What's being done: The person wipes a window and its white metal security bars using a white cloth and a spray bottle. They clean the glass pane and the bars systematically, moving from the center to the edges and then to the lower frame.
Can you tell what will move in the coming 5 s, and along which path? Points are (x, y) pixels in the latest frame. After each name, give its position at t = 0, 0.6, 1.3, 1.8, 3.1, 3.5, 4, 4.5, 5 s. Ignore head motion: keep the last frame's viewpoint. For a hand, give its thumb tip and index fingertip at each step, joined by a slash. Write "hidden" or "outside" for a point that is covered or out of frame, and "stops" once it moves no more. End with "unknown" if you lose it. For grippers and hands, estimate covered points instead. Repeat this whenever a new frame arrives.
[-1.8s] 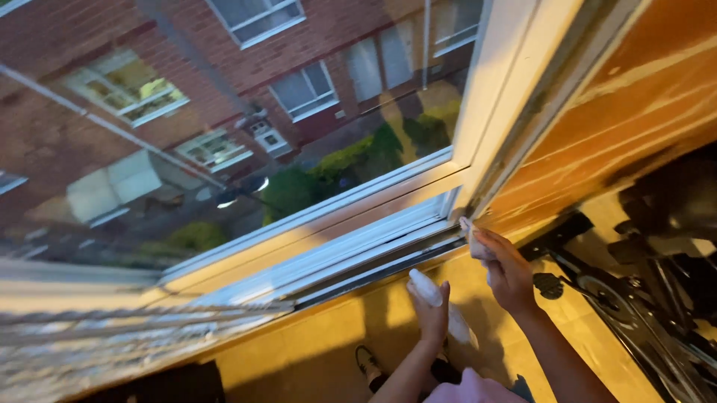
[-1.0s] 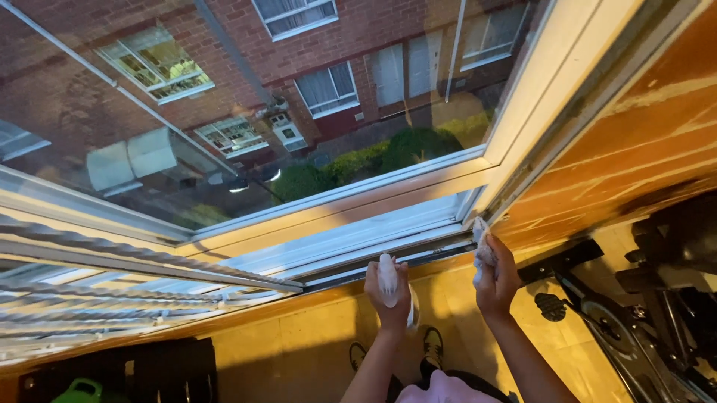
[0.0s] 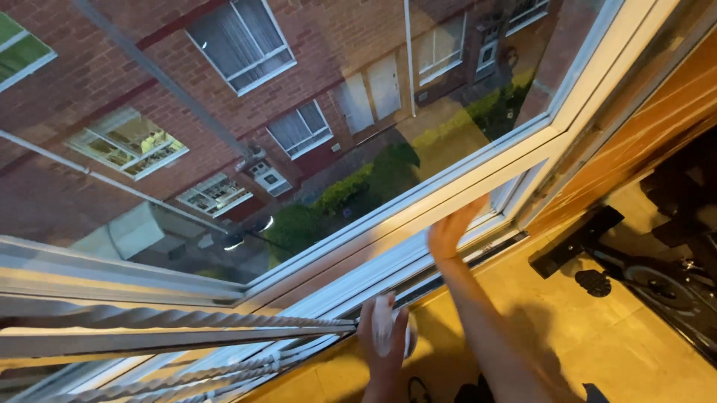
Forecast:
white spray bottle: (385, 327) (366, 352) (373, 367) (364, 378) (337, 389) (336, 390) (340, 402) outside outside
white cloth: (484, 209) (485, 209) (486, 208) (478, 212) (412, 258) (378, 261) (351, 283) (334, 299) (402, 262)
left hand: (403, 309)/(395, 297) (384, 335)/(377, 325) (392, 347)/(387, 342) (384, 360)/(376, 356) (354, 370)/(348, 364) (352, 372)/(346, 363) (358, 383)/(352, 376) (347, 383)/(341, 378) (340, 402)/(333, 394)
right hand: (429, 217)/(440, 187) (385, 241)/(361, 222) (480, 213)/(498, 205) (449, 214)/(480, 200) (397, 259)/(418, 256) (333, 277)/(327, 275) (351, 290)/(322, 309) (327, 305)/(306, 319) (400, 270)/(369, 288)

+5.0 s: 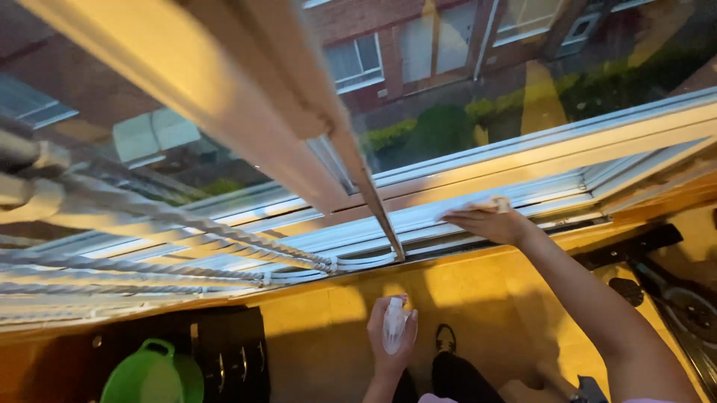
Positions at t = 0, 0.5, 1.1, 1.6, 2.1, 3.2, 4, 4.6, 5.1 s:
white spray bottle: (393, 325) (316, 338) (244, 319) (247, 324) (258, 326) (248, 330) (218, 363) (217, 361) (214, 356)
white cloth: (484, 207) (378, 269) (337, 251) (334, 247) (344, 252) (314, 235) (284, 282) (354, 223) (289, 248)
left hand: (414, 310)/(406, 302) (342, 328)/(339, 316) (263, 303)/(255, 312) (266, 317)/(270, 304) (275, 322)/(277, 310) (266, 324)/(267, 313) (235, 355)/(239, 344) (234, 353)/(236, 342) (230, 348)/(234, 336)
right hand: (478, 215)/(443, 223) (372, 294)/(360, 280) (341, 250)/(350, 242) (328, 234)/(322, 234) (348, 248)/(339, 248) (326, 242)/(323, 250) (293, 284)/(293, 281) (343, 240)/(348, 225) (294, 244)/(306, 234)

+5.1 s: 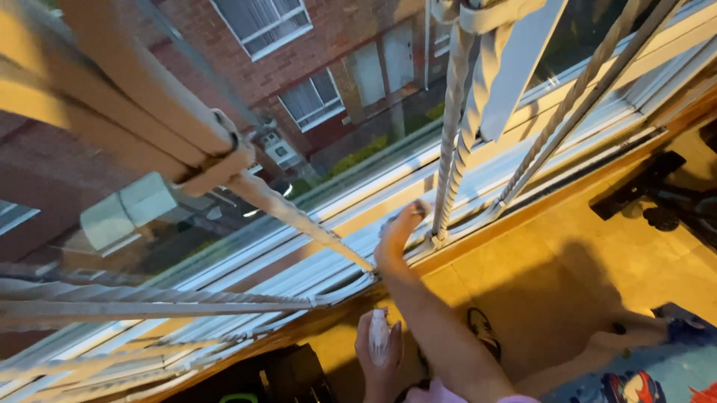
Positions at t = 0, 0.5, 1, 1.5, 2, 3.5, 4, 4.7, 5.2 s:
white spray bottle: (379, 337) (379, 343) (381, 349) (370, 359) (369, 359) (366, 353) (368, 380) (298, 391) (292, 383)
white cloth: (403, 218) (382, 223) (386, 238) (365, 238) (383, 241) (367, 233) (388, 237) (334, 257) (334, 253)
left hand: (395, 321)/(389, 313) (396, 327)/(389, 318) (399, 333)/(390, 326) (388, 344)/(380, 336) (385, 341)/(377, 334) (382, 342)/(372, 335) (383, 361)/(374, 350) (315, 380)/(310, 369) (309, 377)/(305, 366)
right hand: (414, 209)/(413, 202) (374, 231)/(361, 228) (376, 244)/(369, 247) (358, 252)/(354, 245) (370, 257)/(361, 247) (374, 218)/(349, 231) (392, 223)/(389, 222) (328, 260)/(328, 275) (320, 249)/(334, 227)

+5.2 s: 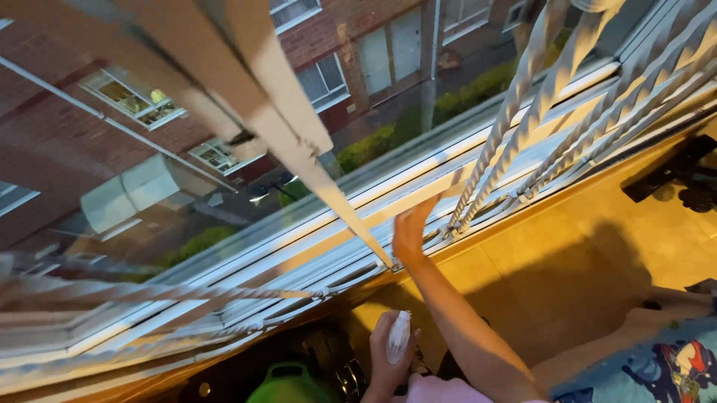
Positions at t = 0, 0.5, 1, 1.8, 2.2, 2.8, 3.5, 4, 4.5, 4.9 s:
white spray bottle: (399, 336) (396, 337) (385, 365) (386, 384) (395, 392) (355, 394) (349, 390) (338, 401) (347, 399) (346, 402)
white cloth: (435, 206) (436, 201) (426, 208) (413, 220) (419, 227) (328, 266) (342, 262) (349, 260) (320, 265) (329, 275)
left hand: (418, 329)/(410, 320) (416, 329)/(408, 316) (404, 355)/(397, 343) (408, 372)/(397, 358) (415, 382)/(407, 369) (373, 379)/(363, 367) (366, 377)/(356, 367) (355, 388)/(346, 377) (363, 385)/(355, 373) (362, 387)/(352, 379)
right hand: (425, 200)/(430, 181) (380, 226)/(383, 214) (401, 221)/(427, 200) (412, 212)/(402, 198) (425, 224)/(422, 204) (313, 286)/(307, 265) (366, 230)/(383, 222) (373, 242)/(353, 255) (322, 241)/(310, 238) (332, 262)/(331, 253)

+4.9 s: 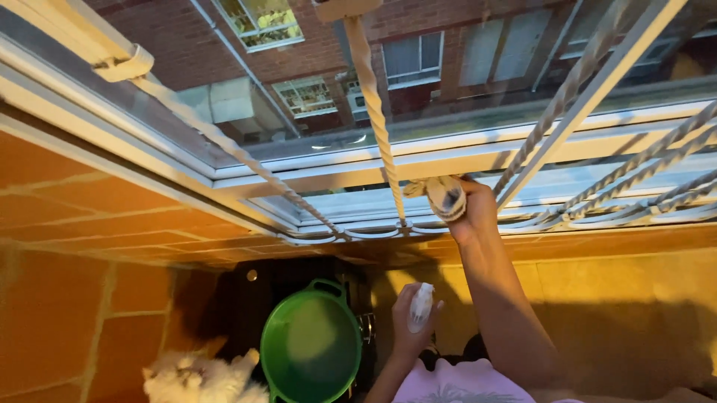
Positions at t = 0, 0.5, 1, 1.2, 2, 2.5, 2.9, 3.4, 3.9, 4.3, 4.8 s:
white spray bottle: (420, 307) (419, 306) (412, 287) (398, 277) (356, 256) (360, 246) (361, 249) (368, 275) (374, 301) (355, 292) (329, 271)
white cloth: (441, 196) (444, 192) (392, 188) (390, 193) (454, 205) (400, 191) (382, 193) (415, 199) (445, 212) (389, 231) (403, 190)
left hand: (441, 300)/(431, 291) (437, 300)/(428, 291) (432, 280)/(422, 270) (417, 270)/(406, 260) (364, 232)/(360, 233) (377, 227)/(367, 223) (377, 233)/(369, 229) (385, 259)/(378, 254) (392, 285)/(384, 280) (371, 276)/(361, 268) (345, 257)/(336, 251)
right hand: (450, 184)/(451, 176) (446, 186)/(450, 182) (403, 194)/(394, 191) (391, 197)/(385, 188) (446, 217)/(452, 210) (408, 190)/(406, 183) (386, 194)/(360, 192) (407, 215)/(377, 214) (438, 230)/(433, 224) (381, 256)/(381, 237) (357, 190)/(361, 198)

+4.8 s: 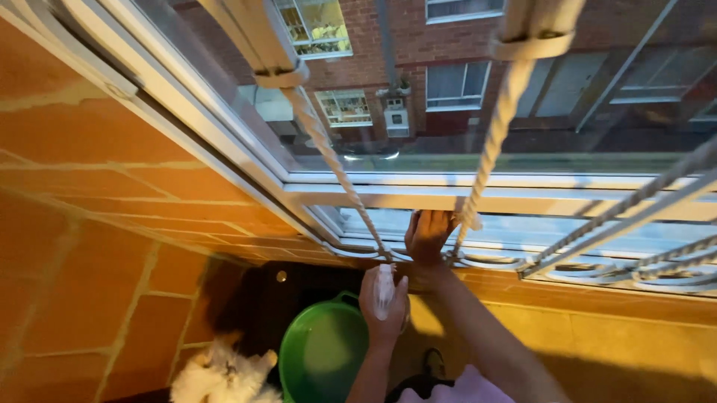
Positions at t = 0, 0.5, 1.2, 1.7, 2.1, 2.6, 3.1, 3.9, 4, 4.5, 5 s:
white spray bottle: (384, 291) (380, 290) (369, 312) (370, 332) (338, 328) (305, 310) (298, 308) (302, 309) (300, 308) (294, 325) (316, 314)
white cloth: (467, 221) (414, 218) (420, 246) (404, 250) (345, 252) (316, 218) (339, 238) (333, 223) (334, 234) (379, 239) (418, 222)
left hand: (402, 279)/(394, 271) (399, 278)/(391, 269) (389, 299)/(378, 289) (387, 314)/(377, 304) (355, 309)/(346, 300) (324, 297)/(318, 288) (317, 298)/(313, 287) (320, 296)/(317, 287) (318, 298)/(315, 288) (314, 313)/(310, 302) (336, 305)/(331, 292)
right hand: (419, 213)/(420, 221) (402, 225)/(368, 212) (403, 251)/(395, 240) (413, 255)/(407, 251) (345, 266)/(341, 258) (309, 213)/(310, 210) (345, 238)/(343, 234) (321, 222)/(326, 226) (337, 231)/(338, 234) (368, 236)/(371, 234) (409, 229)/(410, 223)

